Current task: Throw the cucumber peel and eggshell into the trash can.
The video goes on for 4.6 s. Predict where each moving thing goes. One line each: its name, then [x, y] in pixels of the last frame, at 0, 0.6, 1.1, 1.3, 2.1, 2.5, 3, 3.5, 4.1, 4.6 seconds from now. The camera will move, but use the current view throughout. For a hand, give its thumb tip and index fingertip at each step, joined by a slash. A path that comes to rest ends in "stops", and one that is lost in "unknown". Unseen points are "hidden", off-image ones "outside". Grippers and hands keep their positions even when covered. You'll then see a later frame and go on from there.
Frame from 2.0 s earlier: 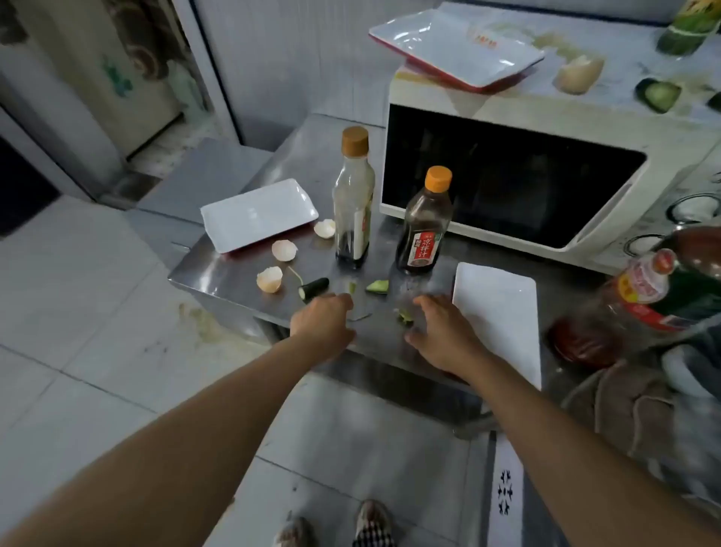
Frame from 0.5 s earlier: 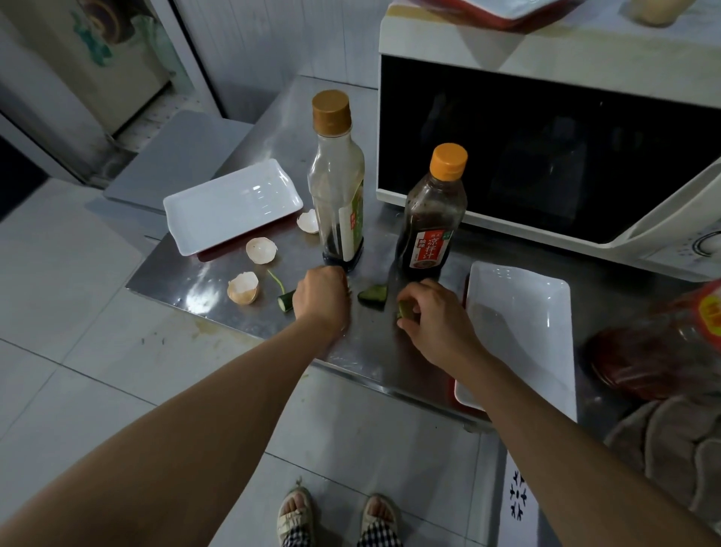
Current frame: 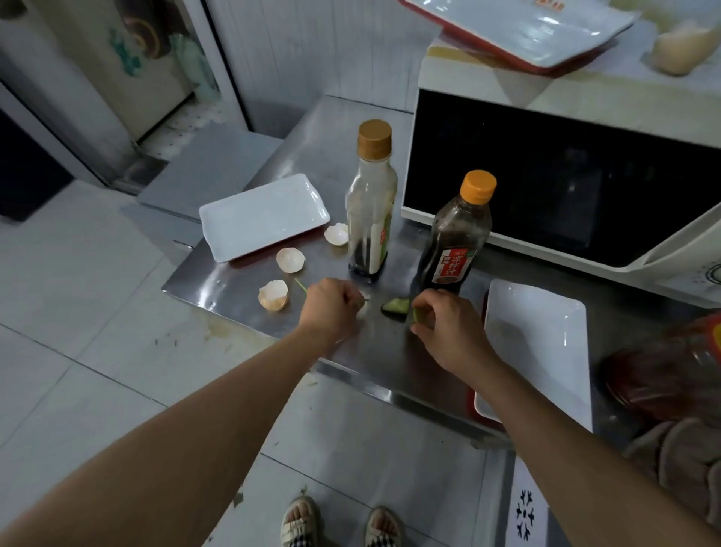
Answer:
small green cucumber scrap: [415, 315] [376, 301] [365, 302] [366, 300] [375, 305] [390, 308] [428, 316] [429, 320] [388, 310] [325, 294]
light green cucumber wedge: [395, 307] [395, 307] [395, 307] [395, 307] [395, 307] [395, 307] [395, 307] [394, 307] [332, 291] [279, 276]
thin green cucumber strip: [301, 284] [301, 284] [301, 284] [301, 284] [319, 272] hidden hidden hidden hidden hidden
left hand: [346, 302]/[358, 306] [307, 269]/[311, 272] [298, 275]/[316, 273] [299, 283]/[313, 276] [313, 271]/[316, 269] [321, 282]/[328, 288] [382, 300]/[384, 293] [398, 319]/[389, 289] [340, 298]/[336, 291] [281, 286]/[292, 270]
right hand: [410, 322]/[412, 304] [369, 310]/[371, 291] [356, 310]/[361, 292] [357, 309]/[361, 290] [366, 313]/[370, 297] [380, 318]/[383, 301] [420, 323]/[426, 304] [422, 327]/[425, 308] [378, 322]/[380, 301] [320, 301]/[319, 283]

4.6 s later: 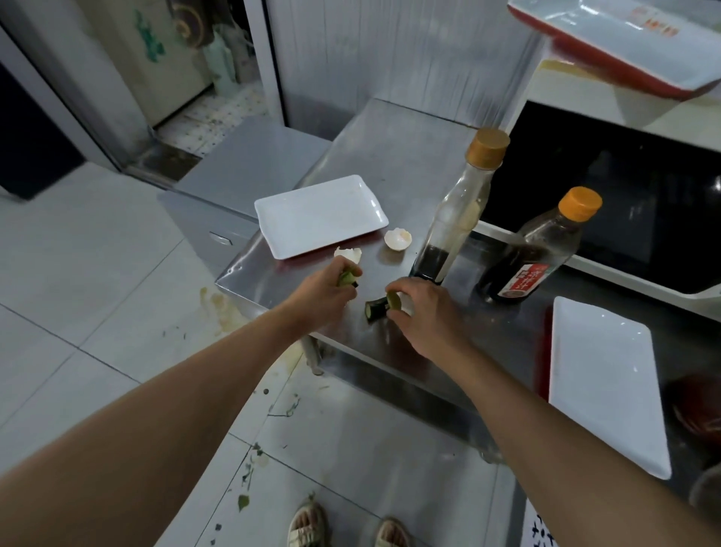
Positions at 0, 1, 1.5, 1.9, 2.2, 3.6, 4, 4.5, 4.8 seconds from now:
small green cucumber scrap: [393, 300] [377, 301] [390, 293] [419, 272] [461, 245] outside outside outside outside
light green cucumber wedge: [347, 279] [344, 278] [345, 278] [360, 257] [382, 221] outside outside outside outside
dark cucumber end: [377, 308] [375, 310] [383, 299] [413, 283] [453, 261] outside outside outside outside
left hand: [353, 290]/[363, 274] [347, 291]/[356, 277] [348, 291]/[356, 277] [360, 271]/[370, 254] [387, 232]/[393, 217] outside outside outside outside
right hand: [387, 308]/[386, 289] [374, 312]/[369, 295] [380, 301]/[382, 290] [409, 281]/[405, 271] [435, 266]/[442, 237] outside outside outside outside

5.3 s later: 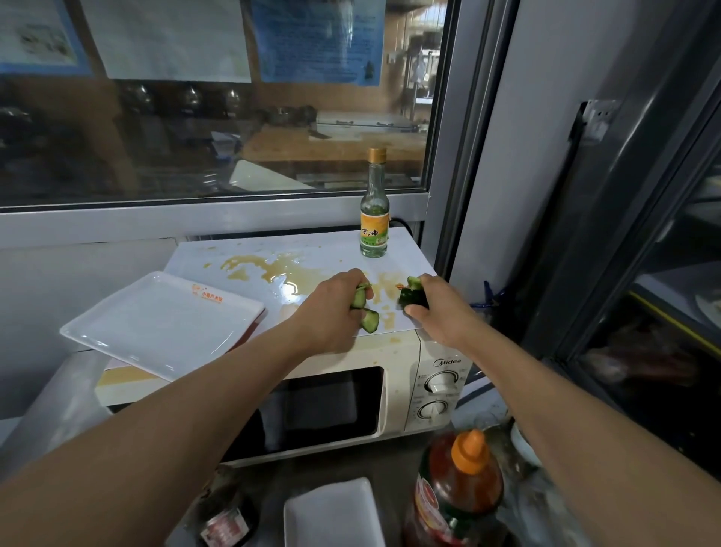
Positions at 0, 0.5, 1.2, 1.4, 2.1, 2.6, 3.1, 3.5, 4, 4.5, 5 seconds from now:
small green cucumber scrap: [413, 282] [433, 277] [437, 274] [439, 273] [468, 273] [539, 333] outside hidden hidden hidden hidden
light green cucumber wedge: [358, 298] [373, 306] [373, 303] [379, 295] [388, 294] [420, 341] outside hidden hidden hidden hidden
dark cucumber end: [412, 297] [430, 291] [435, 288] [437, 288] [464, 291] [531, 358] outside hidden hidden hidden hidden
cut cucumber chunk with pale face: [368, 320] [371, 321] [374, 314] [382, 305] [401, 301] [433, 354] outside hidden hidden hidden hidden
dark green cucumber peel piece: [406, 300] [423, 294] [427, 291] [428, 291] [451, 295] [509, 359] outside hidden hidden hidden hidden
left hand: [355, 306]/[368, 295] [354, 317]/[375, 304] [364, 311]/[374, 303] [378, 306]/[380, 291] [394, 306]/[392, 295] [426, 360]/[421, 341] outside unknown
right hand: [407, 302]/[413, 289] [420, 294]/[427, 279] [423, 293]/[429, 281] [425, 293]/[430, 281] [448, 297]/[449, 277] [498, 367]/[508, 334] outside unknown

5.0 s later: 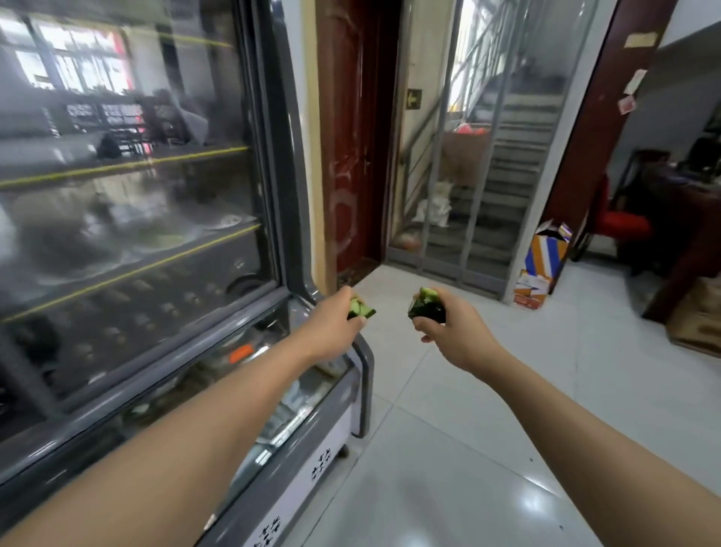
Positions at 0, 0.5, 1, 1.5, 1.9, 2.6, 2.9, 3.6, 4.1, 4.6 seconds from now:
small green cucumber scrap: [428, 294] [477, 244] [477, 218] [458, 193] [441, 184] [410, 179] [394, 176] [369, 188] [347, 211] [335, 233]
light green cucumber wedge: [357, 307] [430, 251] [442, 225] [431, 200] [420, 192] [397, 184] [382, 181] [371, 196] [353, 221] [345, 240]
dark cucumber end: [428, 309] [477, 253] [476, 225] [458, 198] [442, 188] [412, 182] [395, 179] [372, 190] [351, 212] [338, 234]
cut cucumber chunk with pale face: [367, 311] [437, 255] [447, 228] [435, 202] [423, 192] [399, 185] [384, 182] [372, 196] [354, 221] [344, 239]
dark green cucumber peel piece: [417, 311] [470, 255] [471, 226] [454, 199] [439, 189] [410, 183] [394, 180] [372, 192] [351, 213] [339, 235]
left hand: [363, 313]/[359, 306] [435, 255]/[431, 252] [445, 229]/[443, 226] [433, 202]/[432, 200] [423, 193]/[421, 191] [400, 185]/[397, 185] [384, 183]/[383, 181] [373, 197]/[372, 197] [355, 220]/[351, 222] [346, 239]/[344, 240]
right hand: [415, 316]/[416, 298] [469, 257]/[469, 249] [470, 227]/[470, 222] [454, 200]/[453, 195] [439, 190]/[437, 186] [410, 184]/[407, 182] [394, 181]/[392, 179] [374, 191]/[369, 191] [353, 213]/[348, 214] [341, 234]/[337, 235]

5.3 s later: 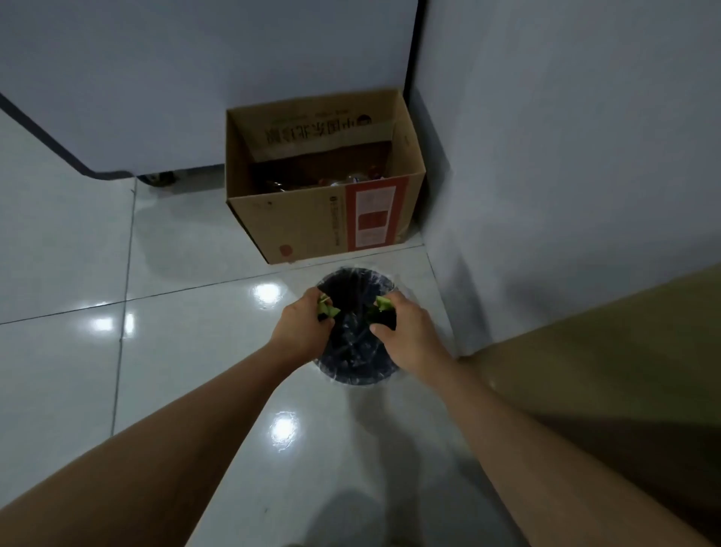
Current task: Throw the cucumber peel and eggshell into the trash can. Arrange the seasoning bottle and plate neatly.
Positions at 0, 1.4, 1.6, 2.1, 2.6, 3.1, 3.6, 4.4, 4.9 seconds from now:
left hand: [330, 317]/[325, 297] [324, 340]/[322, 297] [294, 320]/[293, 256] unknown
right hand: [369, 322]/[380, 297] [371, 350]/[371, 302] [378, 337]/[375, 265] unknown

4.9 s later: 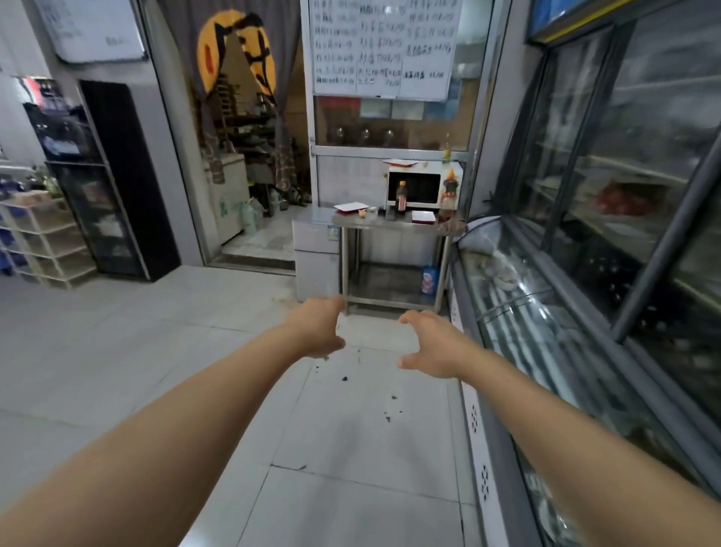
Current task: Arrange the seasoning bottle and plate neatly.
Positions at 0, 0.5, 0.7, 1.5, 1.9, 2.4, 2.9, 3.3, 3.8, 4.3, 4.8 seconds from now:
left hand: [343, 338]/[340, 306] [371, 250]/[369, 231] [367, 237]/[365, 220] [350, 203]/[349, 195] [355, 194]/[354, 188] [359, 194]/[357, 189] [357, 196]/[355, 194] [359, 199]/[357, 196] [365, 208]/[360, 205] [366, 215]/[360, 212] [365, 213]/[360, 211]
right hand: [394, 360]/[399, 312] [395, 260]/[397, 233] [391, 244]/[393, 222] [364, 206]/[369, 192] [369, 193]/[373, 184] [371, 191]/[375, 184] [369, 194]/[373, 188] [367, 195]/[372, 191] [370, 201]/[371, 197] [373, 208]/[371, 204] [373, 209]/[371, 205]

